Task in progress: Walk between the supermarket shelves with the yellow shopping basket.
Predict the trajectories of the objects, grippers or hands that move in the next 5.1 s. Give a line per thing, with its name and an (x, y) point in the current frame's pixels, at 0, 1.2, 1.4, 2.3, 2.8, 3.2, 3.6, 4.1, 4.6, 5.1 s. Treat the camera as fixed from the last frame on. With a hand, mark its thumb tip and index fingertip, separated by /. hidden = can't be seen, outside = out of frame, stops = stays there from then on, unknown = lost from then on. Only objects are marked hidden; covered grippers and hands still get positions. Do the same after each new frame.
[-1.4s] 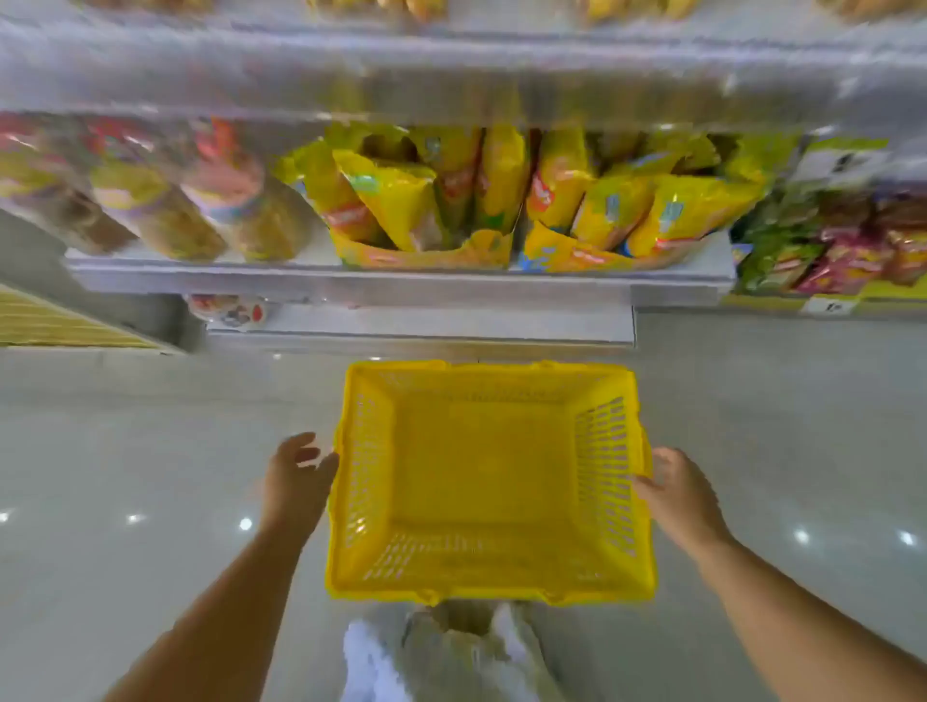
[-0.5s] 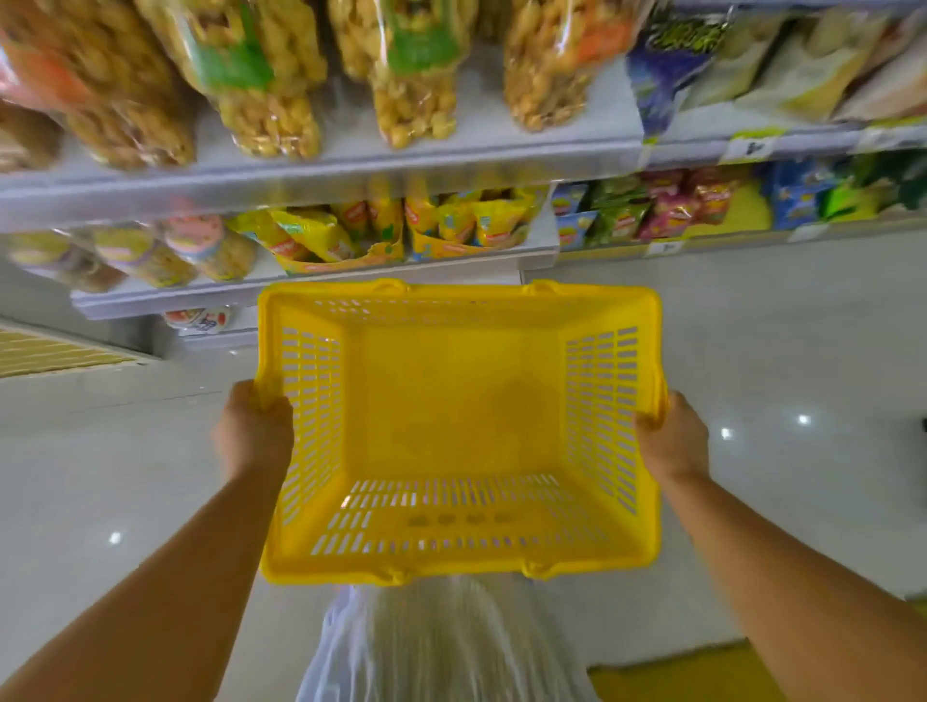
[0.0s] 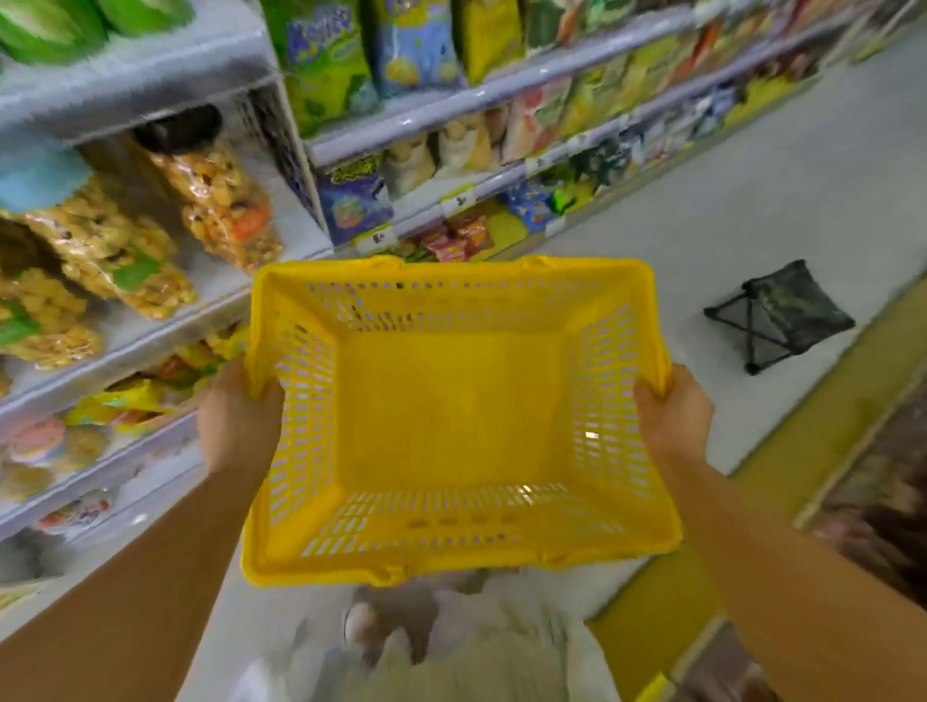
yellow shopping basket: (461, 420) (873, 177) outside outside outside outside outside outside (922, 191) (878, 230)
left hand: (271, 378)/(254, 383) (783, 77)/(777, 78) (845, 64)/(837, 65) outside outside outside outside outside (898, 135)/(894, 131) (852, 187)/(852, 182)
right hand: (645, 384)/(654, 387) outside outside outside outside outside outside outside outside outside

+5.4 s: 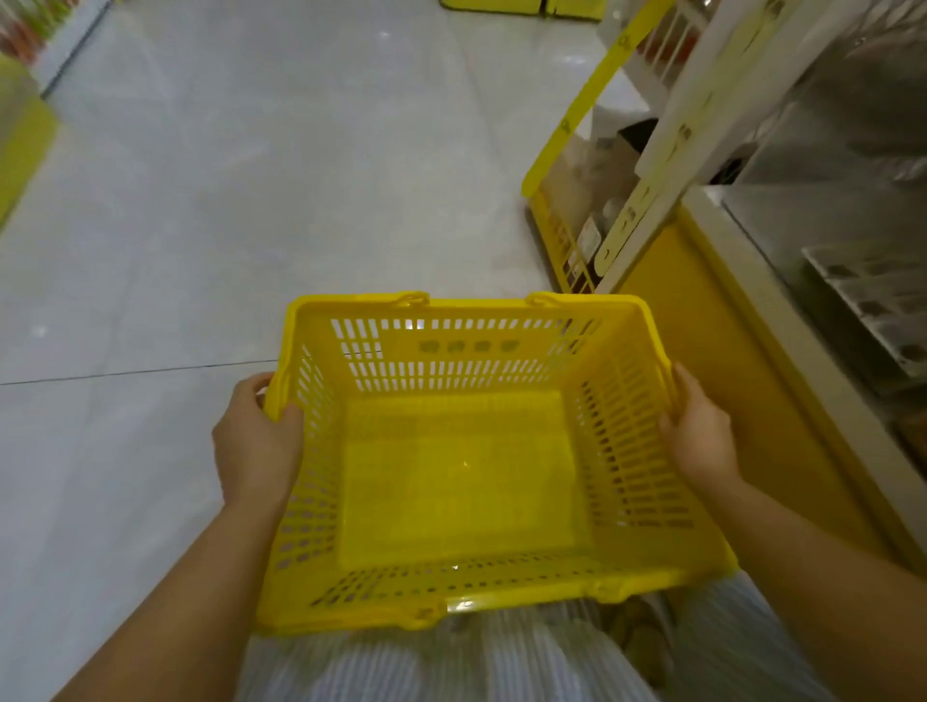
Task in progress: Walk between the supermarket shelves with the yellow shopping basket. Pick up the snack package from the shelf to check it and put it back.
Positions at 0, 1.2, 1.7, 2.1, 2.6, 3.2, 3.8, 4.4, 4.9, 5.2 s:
yellow shopping basket: (475, 466) (586, 667) stops
white and purple seaweed roll packet: hidden hidden hidden hidden hidden hidden hidden (881, 467) outside outside

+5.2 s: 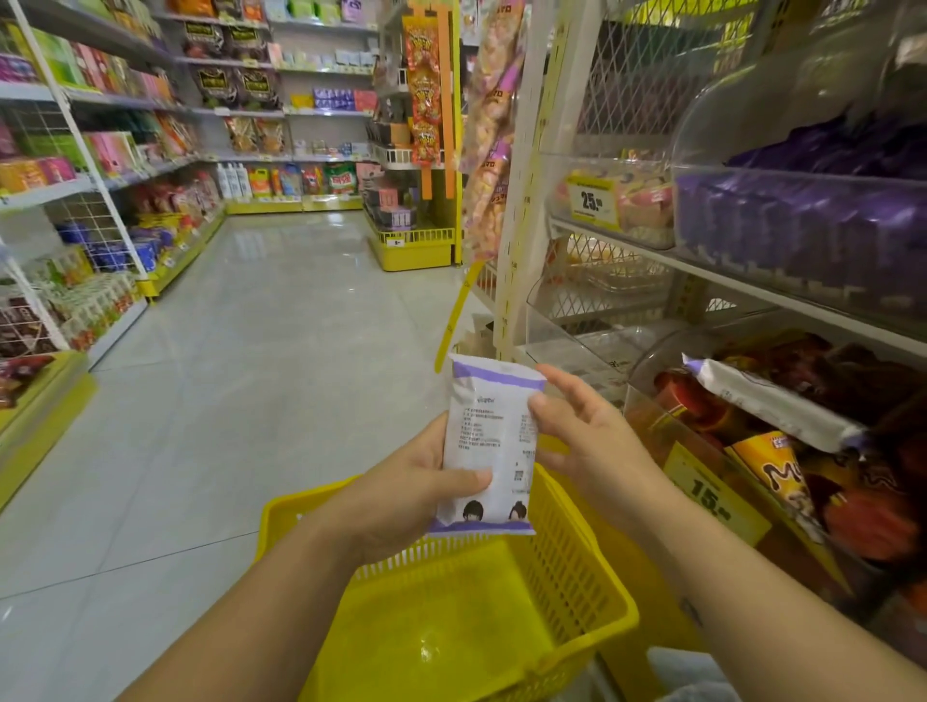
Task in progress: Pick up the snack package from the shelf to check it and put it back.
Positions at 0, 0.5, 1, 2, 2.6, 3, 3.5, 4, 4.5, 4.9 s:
white and purple seaweed roll packet: (490, 446) (502, 441) (510, 412) (485, 444) (499, 428) (492, 430) (535, 427) (525, 443) (513, 470) (520, 468)
left hand: (500, 481)/(508, 413) (474, 429)/(476, 383) (501, 464)/(485, 379) (473, 416)/(483, 411) (439, 408)/(464, 407) (448, 423)/(459, 384) (505, 443)/(517, 416) (501, 423)/(498, 396) (485, 443)/(487, 390) (481, 413)/(482, 389)
right hand: (528, 399)/(525, 369) (548, 382)/(522, 371) (530, 423)/(525, 362) (526, 420)/(512, 384) (560, 392)/(534, 414) (559, 393)/(532, 413) (542, 395)/(535, 379) (523, 403)/(485, 391) (496, 429)/(463, 400) (506, 422)/(469, 421)

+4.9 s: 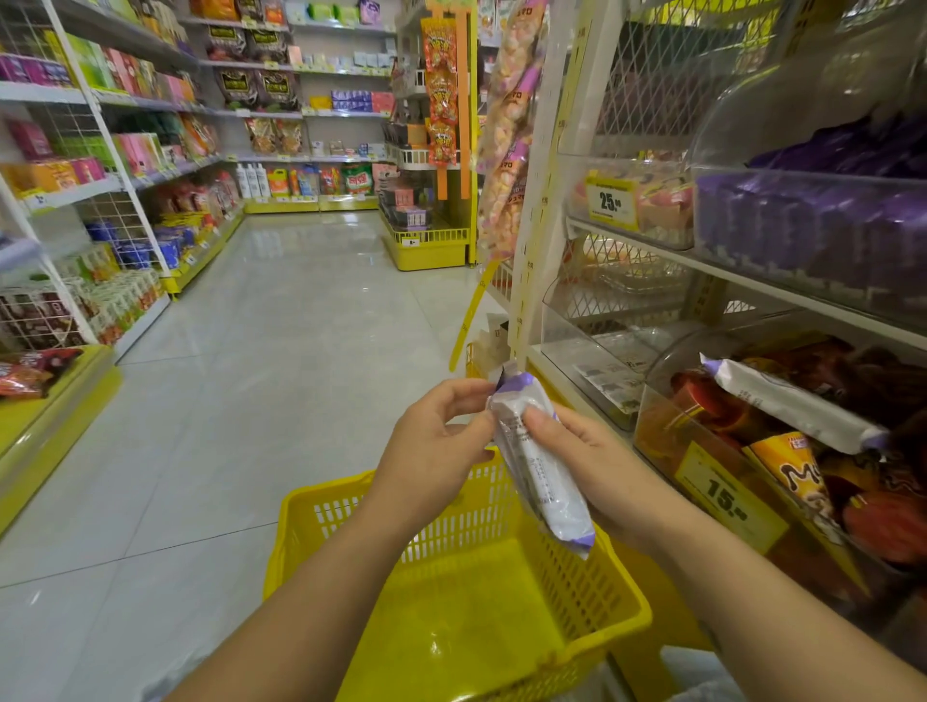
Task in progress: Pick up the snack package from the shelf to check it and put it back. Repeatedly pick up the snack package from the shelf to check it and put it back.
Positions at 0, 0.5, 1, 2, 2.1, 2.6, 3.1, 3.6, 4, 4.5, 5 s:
white and purple seaweed roll packet: (539, 460) (557, 447) (535, 352) hidden hidden hidden hidden hidden hidden hidden hidden
left hand: (499, 408)/(500, 384) (547, 489)/(521, 377) (554, 386)/(560, 366) unknown
right hand: (525, 416)/(488, 415) (551, 396)/(507, 399) (553, 360)/(548, 336) outside outside outside outside outside unknown

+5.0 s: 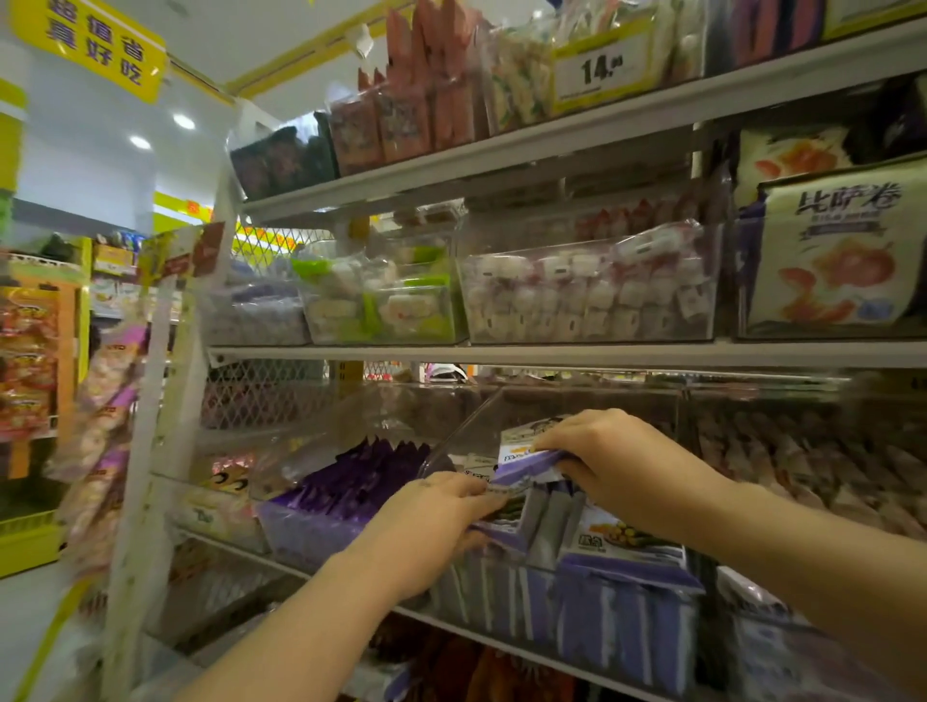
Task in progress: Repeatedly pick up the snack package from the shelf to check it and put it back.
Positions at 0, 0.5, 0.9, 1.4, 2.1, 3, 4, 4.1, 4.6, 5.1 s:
white and purple seaweed roll packet: (530, 447) (518, 451) (429, 501) (398, 607) (353, 565) (366, 587) (381, 612) (382, 613) (390, 594) (396, 577)
left hand: (485, 527)/(512, 483) (467, 540)/(484, 503) (417, 507)/(424, 469) (374, 624)/(379, 531) (341, 570)/(304, 493) (366, 611)/(393, 534) (349, 544)/(359, 498) (350, 544)/(363, 504) (406, 661)/(350, 483) (418, 654)/(411, 538)
right hand: (555, 455)/(534, 457) (545, 464)/(513, 444) (454, 571)/(425, 532) (429, 514)/(425, 500) (384, 651)/(397, 504) (389, 593)/(404, 489) (355, 645)/(371, 544) (358, 641)/(373, 544) (386, 601)/(397, 519) (419, 519)/(404, 504)

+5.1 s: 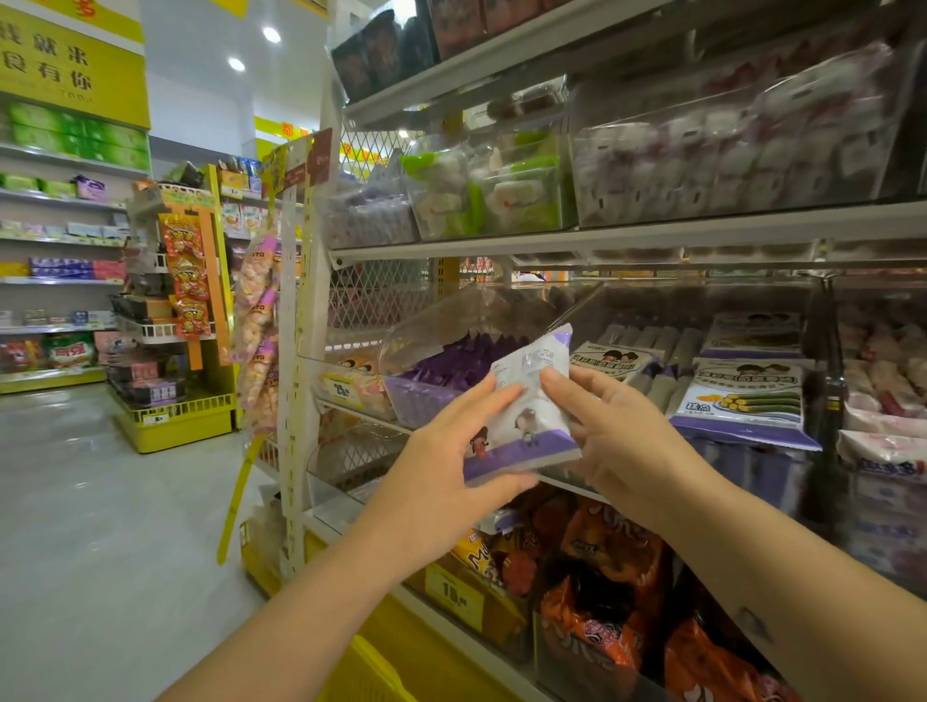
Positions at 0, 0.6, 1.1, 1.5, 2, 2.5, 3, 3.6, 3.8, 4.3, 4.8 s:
white and purple seaweed roll packet: (521, 408) (486, 384) (601, 333) (642, 329) (611, 332) (612, 328) (632, 322) stops
white and purple seaweed roll packet: (744, 401) (744, 401) (744, 401) (744, 401) (729, 406) (727, 400) (725, 400) (695, 380) (670, 343) (567, 323) (556, 349)
left hand: (537, 472)/(533, 380) (441, 397)/(410, 343) (612, 418)/(615, 335) (625, 355)/(641, 322) (620, 405)/(621, 336) (611, 350)/(619, 325) (633, 342)/(631, 338) (604, 374)/(616, 353) (610, 336)/(623, 331) (538, 329)/(511, 284) (568, 419)/(546, 313)
right hand: (537, 370)/(520, 364) (530, 386)/(525, 335) (647, 315)/(631, 300) (681, 324)/(676, 305) (714, 457)/(663, 386) (706, 418)/(668, 379) (718, 436)/(668, 390) (718, 381)/(665, 377) (693, 341)/(644, 345) (586, 366)/(586, 289) (582, 395)/(573, 336)

